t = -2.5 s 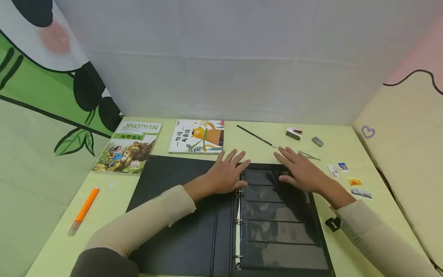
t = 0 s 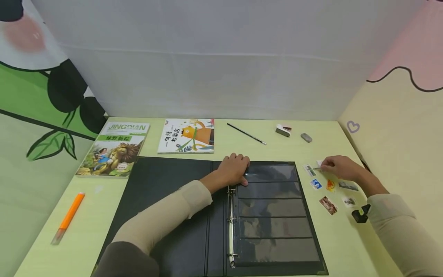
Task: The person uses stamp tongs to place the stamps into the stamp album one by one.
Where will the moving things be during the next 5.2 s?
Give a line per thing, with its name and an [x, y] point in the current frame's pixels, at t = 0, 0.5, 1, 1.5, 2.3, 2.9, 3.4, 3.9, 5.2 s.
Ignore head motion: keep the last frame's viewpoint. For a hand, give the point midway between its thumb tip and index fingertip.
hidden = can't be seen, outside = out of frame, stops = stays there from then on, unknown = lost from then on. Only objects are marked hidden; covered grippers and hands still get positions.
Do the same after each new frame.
metal stamp tongs: [320, 168] [317, 167] [294, 148] [264, 161] [256, 169] [305, 156] [324, 177] [318, 170] [278, 167]
white and green stamp: [310, 170] [308, 170] [285, 152] [257, 169] [254, 177] stops
blue stamp with white figure: [316, 184] [316, 184] [316, 184] [316, 184] [316, 184] [316, 184] [316, 184] [311, 178] [277, 176]
right hand: [313, 168] [312, 167] [290, 149] [258, 160] [251, 166] [300, 156] [319, 178] [313, 169] [272, 164]

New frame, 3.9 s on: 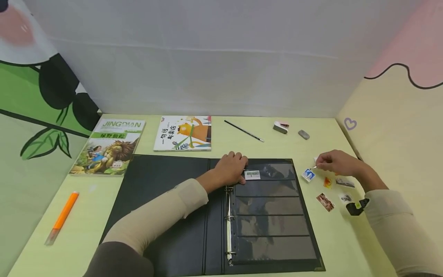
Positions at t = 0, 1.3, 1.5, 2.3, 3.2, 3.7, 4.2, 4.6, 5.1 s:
metal stamp tongs: [315, 167] [276, 164] [275, 165] [286, 155] [329, 161] [323, 160] [321, 160] [316, 158] [291, 157]
blue stamp with white figure: [308, 175] [274, 174] stops
pale pinkish-white stamp: [319, 163] [319, 163] [319, 163] [319, 163] [319, 163] [313, 161] [311, 161] [307, 160] [283, 161]
left hand: [240, 172] [239, 172] [239, 172] [241, 171] [237, 188] stops
right hand: [310, 166] [270, 162] [269, 163] [281, 154] [323, 162] [318, 162] [316, 161] [310, 158] [285, 157]

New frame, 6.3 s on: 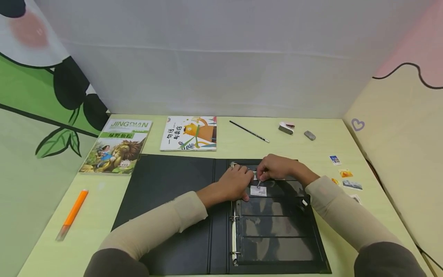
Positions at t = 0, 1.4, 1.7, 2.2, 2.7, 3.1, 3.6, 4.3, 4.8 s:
metal stamp tongs: [260, 182] [340, 163] [346, 166] [337, 156] [296, 167] [283, 178] [287, 184] [284, 183] [290, 173]
dark blue stamp with white border: [335, 160] [335, 160] [335, 160] [327, 153] [287, 171] [276, 186] [279, 190] stops
right hand: [253, 179] [334, 161] [342, 168] [333, 156] [292, 165] [277, 175] [279, 180] [278, 179] [286, 171]

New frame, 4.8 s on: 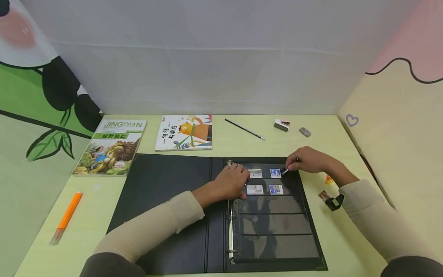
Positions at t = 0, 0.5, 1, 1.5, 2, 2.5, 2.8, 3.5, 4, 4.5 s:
metal stamp tongs: [286, 171] [329, 168] [338, 175] [335, 175] [312, 160] [270, 173] [259, 186] [266, 189] [333, 165] [352, 170]
orange and yellow stamp: [329, 180] [329, 180] [329, 180] [328, 183] [306, 166] [263, 183] [256, 197] [257, 205] stops
left hand: [242, 187] [243, 201] stops
right hand: [282, 169] [323, 168] [333, 174] [330, 174] [309, 159] [266, 172] [255, 184] [261, 186] [329, 165] [350, 172]

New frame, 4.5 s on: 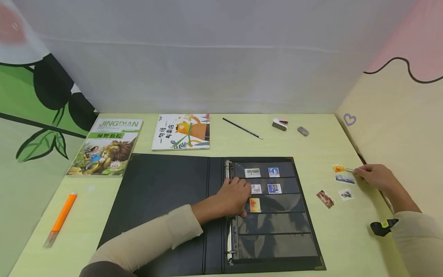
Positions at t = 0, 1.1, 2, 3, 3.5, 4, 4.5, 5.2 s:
metal stamp tongs: [350, 170] [282, 185] [290, 184] [332, 193] [326, 188] [294, 178] [280, 184] [275, 189]
orange and yellow stamp: [338, 168] [273, 194] [278, 206] stops
large red-brown stamp: [325, 199] [325, 199] [325, 199] [325, 199] [318, 196] [286, 186] [272, 193] [266, 194]
left hand: [241, 205] [240, 206] [243, 204] [241, 222] [242, 221] [243, 220] [241, 226] [241, 226]
right hand: [347, 171] [276, 184] [285, 182] [329, 191] [322, 187] [291, 177] [271, 186] [270, 188]

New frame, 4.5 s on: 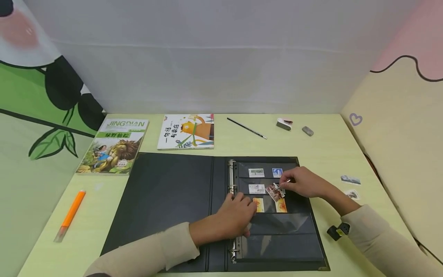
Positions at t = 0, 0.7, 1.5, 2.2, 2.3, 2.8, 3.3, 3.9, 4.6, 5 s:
metal stamp tongs: [284, 184] [279, 188] [265, 214] [285, 197] [295, 194] [347, 189] [368, 192] [347, 185] [290, 193] [284, 210]
large red-brown stamp: [276, 192] [270, 194] [264, 225] stops
white stamp with gray picture: [352, 195] [352, 195] [352, 195] [352, 195] [352, 195] [352, 195] [352, 195] [336, 191] [284, 203] [285, 223]
right hand: [275, 186] [274, 188] [258, 210] [281, 194] [291, 191] [342, 188] [362, 191] [342, 186] [286, 190] [278, 205]

